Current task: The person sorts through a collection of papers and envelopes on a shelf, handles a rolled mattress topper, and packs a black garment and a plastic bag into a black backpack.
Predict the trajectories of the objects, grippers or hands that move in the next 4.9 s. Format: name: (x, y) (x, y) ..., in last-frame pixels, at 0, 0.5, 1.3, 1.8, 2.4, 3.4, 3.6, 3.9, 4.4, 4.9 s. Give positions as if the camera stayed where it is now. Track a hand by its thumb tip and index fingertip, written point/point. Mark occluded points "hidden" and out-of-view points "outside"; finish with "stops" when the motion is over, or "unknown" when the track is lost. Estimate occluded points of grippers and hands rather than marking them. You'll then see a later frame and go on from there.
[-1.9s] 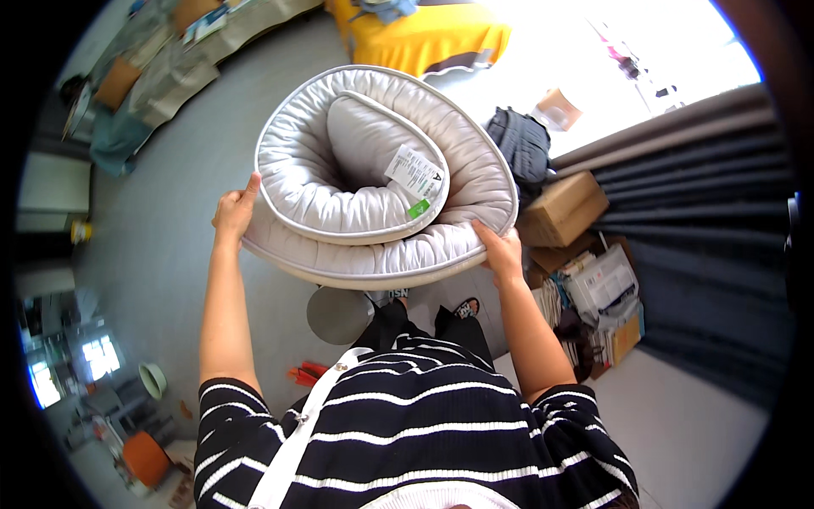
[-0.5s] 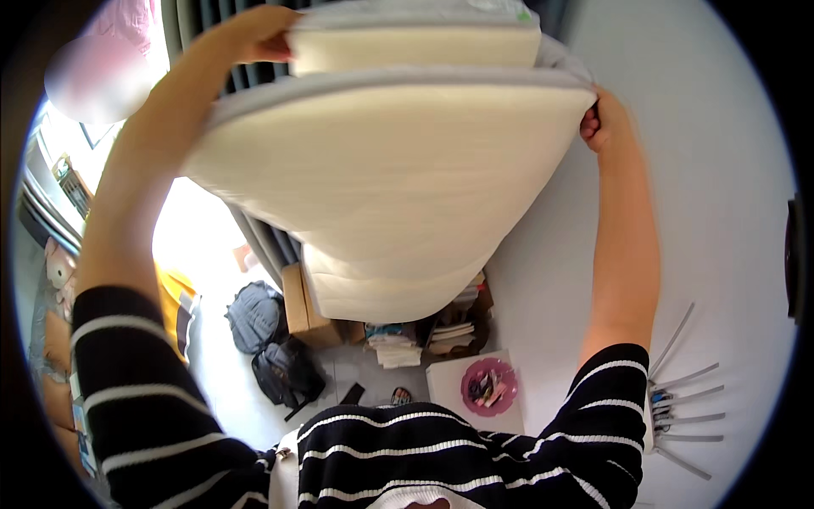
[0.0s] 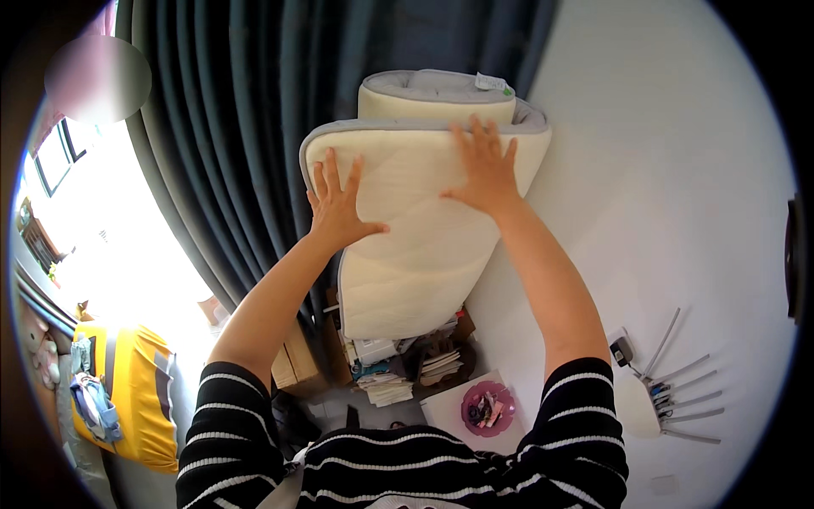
rolled cream mattress topper: (420, 204) (445, 201) (419, 239) (400, 240) (395, 241) (447, 243) (444, 245) (436, 247) (432, 278) (427, 284)
left hand: (386, 228)/(359, 154) (400, 175)/(379, 125) (327, 359)/(303, 323) (296, 389)/(278, 353) (297, 397)/(283, 364) (409, 281)/(393, 239) (403, 287)/(385, 247) (388, 292)/(372, 252) (295, 433)/(273, 411) (306, 410)/(291, 388)
right hand: (446, 195)/(461, 123) (457, 130)/(496, 142) (411, 147)/(424, 112) (421, 169)/(436, 127) (431, 184)/(445, 137) (511, 150)/(527, 154) (521, 165)/(536, 147) (495, 211)/(522, 182) (454, 286)/(435, 251) (428, 342)/(441, 323)

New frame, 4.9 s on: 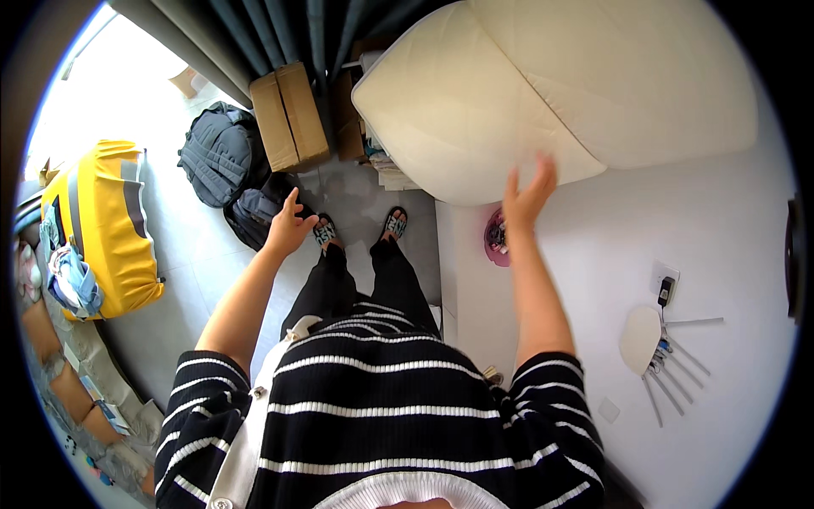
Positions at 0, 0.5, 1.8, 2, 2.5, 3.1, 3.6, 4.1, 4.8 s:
rolled cream mattress topper: (541, 95) (480, 115) (466, 106) stops
brown cardboard box: (289, 117) (289, 117) (289, 115) (287, 109) (291, 111) (314, 109) (311, 111) (289, 124) (289, 124)
black backpack: (220, 153) (220, 153) (220, 153) (220, 153) (220, 153) (220, 153) (220, 153) (220, 153) (196, 176)
left hand: (314, 220)/(294, 187) (384, 220)/(373, 210) (301, 169)/(281, 165) (297, 145)/(269, 139) (310, 145)/(270, 136) (303, 153)/(292, 132) (314, 165)/(298, 141) (238, 188)/(228, 191) (219, 220)/(216, 207)
right hand: (513, 168)/(540, 153) (471, 207)/(459, 205) (331, 170)/(339, 163) (295, 141)/(312, 115) (313, 128)/(323, 110) (352, 132)/(356, 136) (316, 154)/(323, 129) (341, 207)/(339, 195) (242, 192)/(248, 176)

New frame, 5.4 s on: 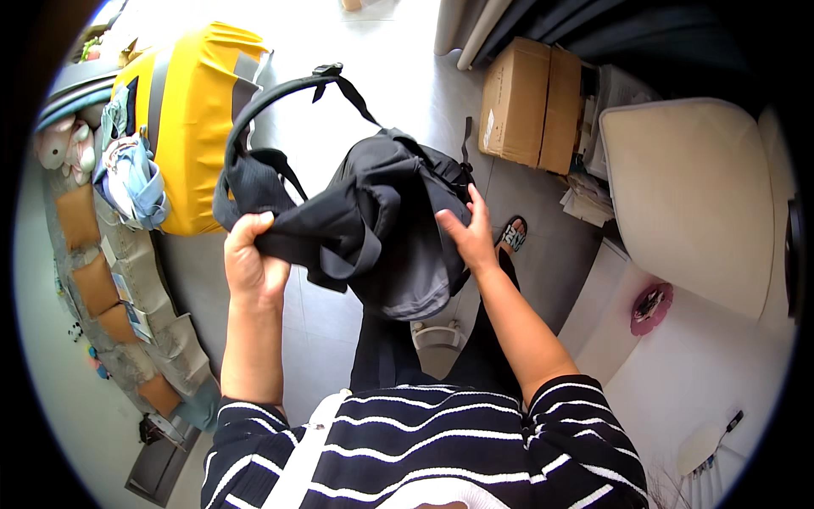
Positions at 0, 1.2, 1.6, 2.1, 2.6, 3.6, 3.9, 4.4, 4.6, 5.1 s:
black backpack: (382, 223) (364, 163) (401, 181) (426, 243) (429, 252) (176, 202) (162, 122) outside hidden hidden
black long-sleeved garment: hidden hidden hidden hidden (428, 256) outside outside outside hidden hidden
left hand: (261, 213)/(270, 197) (385, 234)/(380, 200) (368, 275)/(371, 271) (420, 359)/(412, 359) (386, 340)/(380, 340) (195, 293)/(189, 297) (153, 170)/(145, 169) outside unknown
right hand: (437, 216)/(472, 185) (422, 200)/(430, 202) (455, 235)/(479, 260) (450, 261)/(462, 237) (439, 276)/(428, 255) unknown

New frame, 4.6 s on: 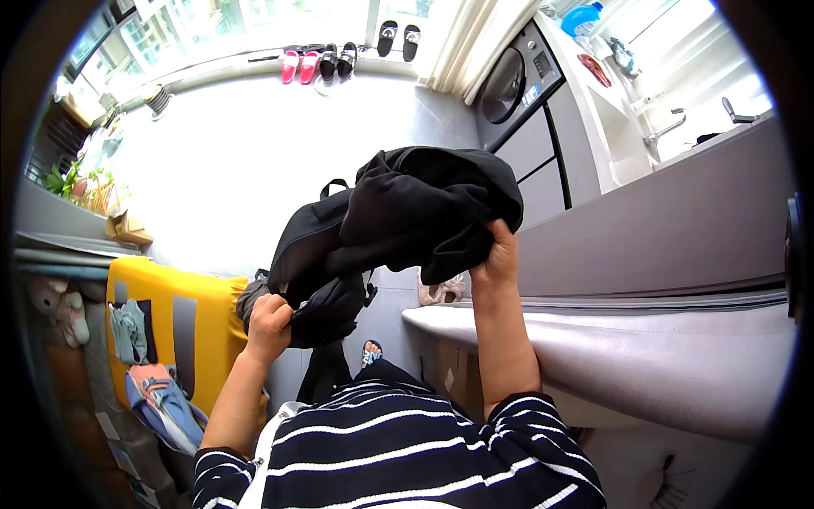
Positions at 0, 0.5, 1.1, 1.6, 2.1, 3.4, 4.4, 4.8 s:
black backpack: (318, 274) (402, 120) (491, 78) (490, 77) (469, 107) (500, 90) (447, 86) (426, 101)
black long-sleeved garment: (432, 206) (564, 94) (603, 76) (588, 81) stops
left hand: (287, 317)/(288, 318) (346, 136)/(347, 133) (454, 82)/(459, 77) (471, 92)/(472, 86) (467, 96)/(467, 92) (478, 98)/(482, 93) (455, 92)/(445, 89) (427, 75)/(423, 80)
right hand: (489, 215)/(487, 193) (628, 83)/(619, 70) (639, 65)/(646, 81) (530, 87)/(525, 87) (480, 130)/(475, 133) (612, 82)/(617, 80) (474, 69)/(473, 70) (450, 140)/(454, 134)

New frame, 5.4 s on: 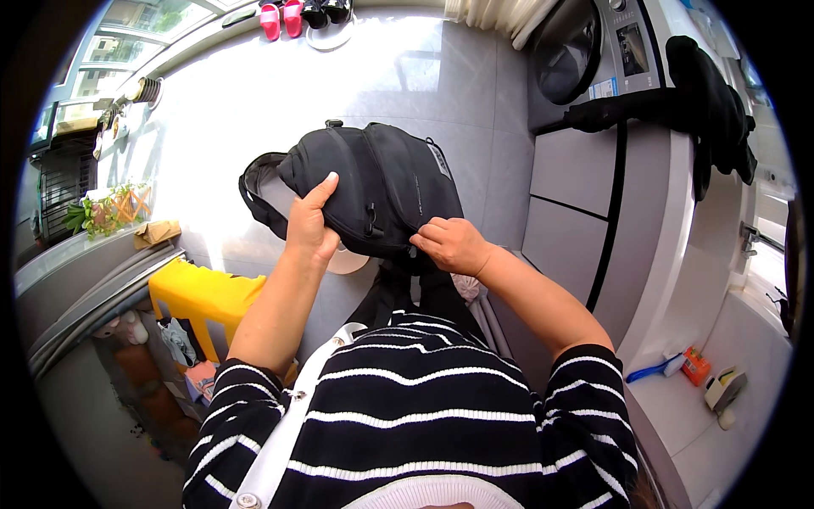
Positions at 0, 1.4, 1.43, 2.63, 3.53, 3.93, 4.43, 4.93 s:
black backpack: (362, 188) (358, 186) (355, 185) (380, 171) (401, 147) (437, 162) (470, 176) (454, 181)
gray-blue clothing bundle: hidden (431, 208) (431, 208) hidden hidden (500, 215) (631, 210) (700, 212)
left hand: (334, 173)/(340, 160) (331, 202)/(328, 169) (320, 199)/(316, 167) (399, 210)/(395, 171) (383, 181)/(371, 139) (426, 186)/(422, 143) (452, 203)/(460, 155) (445, 199)/(453, 149)
right hand: (423, 242)/(416, 235) (454, 215)/(446, 213) (459, 218)/(455, 216) (409, 232)/(399, 219) (438, 216)/(434, 205) (520, 208)/(525, 179) (637, 229)/(647, 203) (703, 233)/(703, 228)

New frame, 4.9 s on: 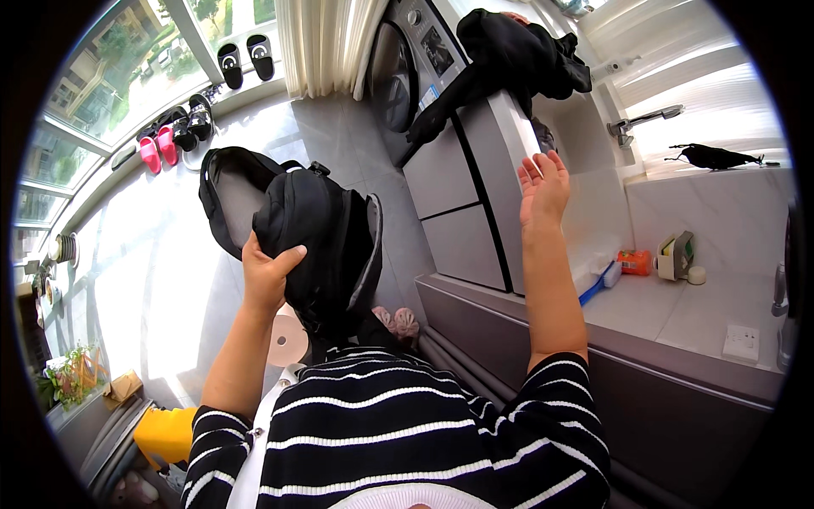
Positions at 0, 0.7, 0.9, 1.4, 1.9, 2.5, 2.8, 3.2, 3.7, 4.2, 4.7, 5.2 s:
black backpack: (303, 235) (305, 232) (310, 232) (304, 220) (284, 252) (290, 236) (278, 241) (276, 246) (268, 224) (269, 221) (300, 238) (282, 241)
left hand: (301, 251)/(293, 213) (281, 246)/(268, 223) (320, 269)/(307, 239) (294, 263)/(284, 229) (244, 249)/(294, 246) (293, 244)/(292, 229) (290, 247)/(288, 228) (273, 231)/(272, 217) (234, 185)/(240, 187) (275, 208)/(269, 204) (276, 222)/(261, 208) (287, 231)/(270, 215)
right hand: (544, 155)/(548, 152) (393, 291)/(400, 286) (384, 306)/(390, 300) (341, 265)/(341, 247) (329, 218)/(326, 228) (313, 220)/(308, 210) (310, 226)/(313, 218) (306, 213)/(300, 210) (336, 268)/(329, 254) (316, 212)/(308, 194) (376, 162)/(373, 153) (355, 222)/(347, 210)

